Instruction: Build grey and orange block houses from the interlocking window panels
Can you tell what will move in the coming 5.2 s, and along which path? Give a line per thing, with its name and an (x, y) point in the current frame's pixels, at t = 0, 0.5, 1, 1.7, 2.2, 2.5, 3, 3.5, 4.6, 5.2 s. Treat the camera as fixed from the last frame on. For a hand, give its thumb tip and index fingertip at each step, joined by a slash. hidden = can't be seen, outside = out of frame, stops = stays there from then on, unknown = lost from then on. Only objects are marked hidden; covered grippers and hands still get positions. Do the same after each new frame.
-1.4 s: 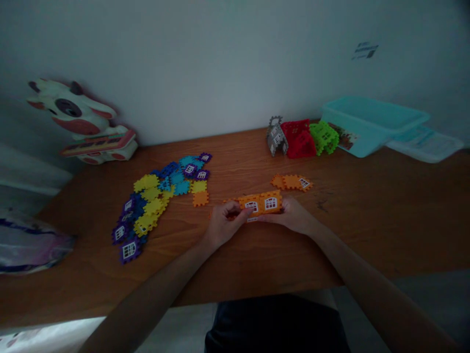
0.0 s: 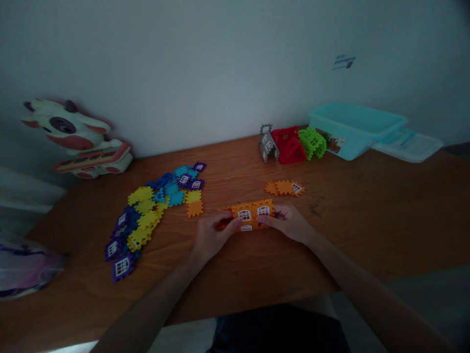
left hand: (239, 219)/(237, 221) (267, 205)/(269, 201) (268, 207)/(269, 204) (225, 218)/(233, 205) (239, 214)/(238, 217) (240, 215)/(238, 218) (240, 216)/(240, 216) (240, 216)/(241, 217) (217, 212)/(218, 207) (247, 230)/(232, 219)
right hand: (258, 219)/(251, 215) (256, 222)/(256, 224) (257, 221)/(258, 225) (257, 219)/(253, 217) (256, 220)/(257, 217) (286, 196)/(280, 209) (270, 195)/(264, 189) (240, 215)/(238, 211) (265, 226)/(265, 212) (254, 227)/(253, 219)

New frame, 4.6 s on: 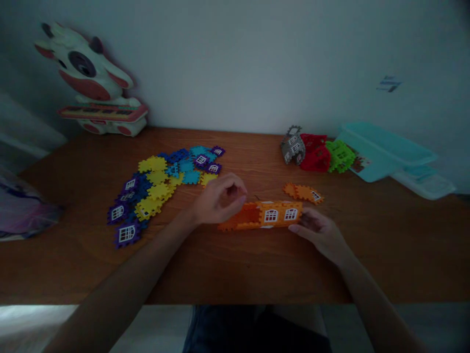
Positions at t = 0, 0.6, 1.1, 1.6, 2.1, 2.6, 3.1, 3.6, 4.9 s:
orange block house with windows: (268, 216) (272, 213) (271, 213) (271, 213) (271, 213) (268, 198) (264, 198) (260, 201) (252, 187)
left hand: (245, 200)/(246, 196) (268, 225)/(254, 211) (266, 221)/(252, 213) (269, 221)/(249, 214) (267, 223)/(251, 212) (248, 201)/(243, 188) (246, 208)/(245, 190) (239, 204)/(248, 186) (207, 170)/(201, 168)
right hand: (289, 225)/(288, 212) (279, 224)/(274, 216) (278, 221)/(273, 213) (277, 223)/(270, 215) (277, 223)/(271, 213) (273, 217)/(274, 209) (282, 214)/(279, 196) (284, 227)/(273, 210) (263, 203)/(262, 188)

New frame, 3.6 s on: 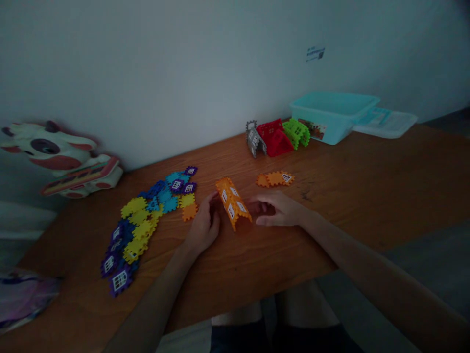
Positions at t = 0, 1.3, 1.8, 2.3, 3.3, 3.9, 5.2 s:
orange block house with windows: (232, 203) (222, 194) (226, 195) (223, 195) (223, 192) (223, 193) (219, 188)
plain orange square panel: (275, 178) (275, 178) (275, 178) (282, 170) (299, 150) (257, 165) (232, 228)
left hand: (217, 213)/(219, 194) (170, 196)/(165, 196) (222, 219)/(226, 205) (227, 218)/(225, 205) (218, 210)/(215, 196) (218, 209)/(215, 196) (229, 231)/(231, 228)
right hand: (253, 221)/(247, 207) (236, 204)/(233, 190) (246, 180)/(249, 186) (243, 184)/(252, 190) (297, 136)/(299, 135) (249, 172)/(255, 158) (232, 201)/(240, 201)

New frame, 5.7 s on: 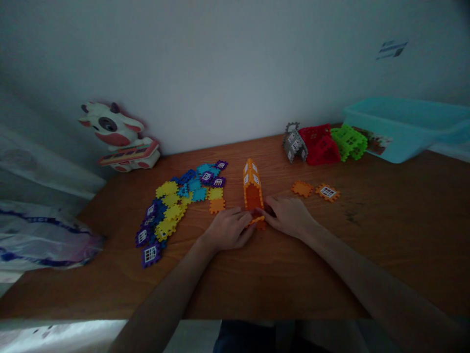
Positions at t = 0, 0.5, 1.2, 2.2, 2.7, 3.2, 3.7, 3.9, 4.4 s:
plain orange square panel: (256, 220) (256, 220) (249, 213) (248, 219) (254, 202) stops
left hand: (255, 224)/(255, 218) (253, 225)/(253, 219) (252, 217)/(247, 220) (236, 211)/(253, 204) (245, 206)/(247, 195) (254, 214)/(249, 196) (254, 214)/(250, 198) (254, 213)/(250, 200) (248, 206)/(247, 196)
right hand: (259, 208)/(268, 209) (261, 207)/(267, 210) (269, 211)/(276, 214) (256, 229)/(250, 210) (268, 208)/(257, 195) (265, 209)/(255, 196) (262, 211)/(254, 195) (262, 211)/(254, 196) (262, 207)/(253, 194)

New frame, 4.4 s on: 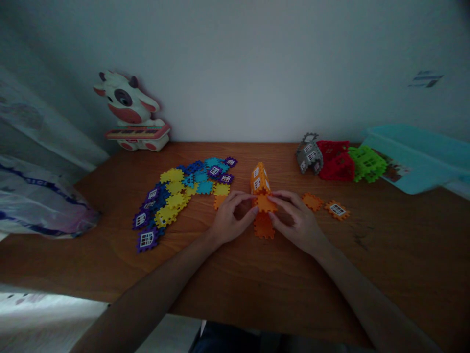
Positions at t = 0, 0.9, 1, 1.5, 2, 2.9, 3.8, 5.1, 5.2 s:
orange block house with windows: (261, 187) (259, 188) (260, 188) (260, 188) (260, 188) (261, 189) (263, 190) (279, 189) (279, 188)
left hand: (257, 209)/(257, 198) (255, 212)/(248, 215) (254, 212)/(247, 214) (254, 213)/(249, 215) (254, 212)/(249, 213) (254, 213)/(250, 213) (255, 218)/(246, 219) (264, 215)/(276, 205) (264, 215)/(276, 205)
right hand: (272, 212)/(265, 197) (271, 213)/(261, 201) (270, 213)/(260, 202) (269, 213)/(258, 201) (266, 214)/(256, 203) (266, 216)/(258, 202) (263, 219)/(266, 200) (270, 210)/(271, 210) (271, 210)/(272, 208)

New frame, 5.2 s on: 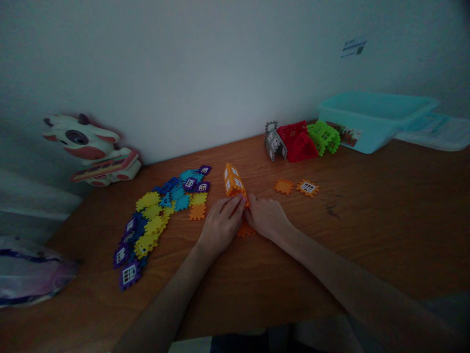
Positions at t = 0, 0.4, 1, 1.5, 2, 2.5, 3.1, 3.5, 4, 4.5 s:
orange block house with windows: (235, 186) (235, 186) (238, 195) (239, 193) (244, 204) (244, 208) (239, 203) (239, 198) (239, 195) (236, 194)
plain orange square panel: (244, 201) (245, 201) (245, 201) (254, 195) (262, 200) (262, 203) (258, 200) (257, 194) (255, 189) (247, 195)
left hand: (240, 214)/(248, 200) (244, 211)/(250, 200) (230, 210)/(228, 204) (218, 200)/(213, 195) (239, 219)/(226, 188) (239, 222)/(231, 198) (234, 210)/(221, 186) (210, 191)/(206, 184) (213, 192)/(211, 190) (207, 192)/(202, 186)
right hand: (248, 206)/(250, 204) (248, 207)/(252, 206) (255, 209)/(249, 195) (254, 205)/(250, 187) (259, 209)/(255, 192) (254, 213)/(250, 196) (251, 214)/(246, 190) (256, 206)/(252, 183) (259, 196)/(268, 190) (260, 201)/(275, 214)

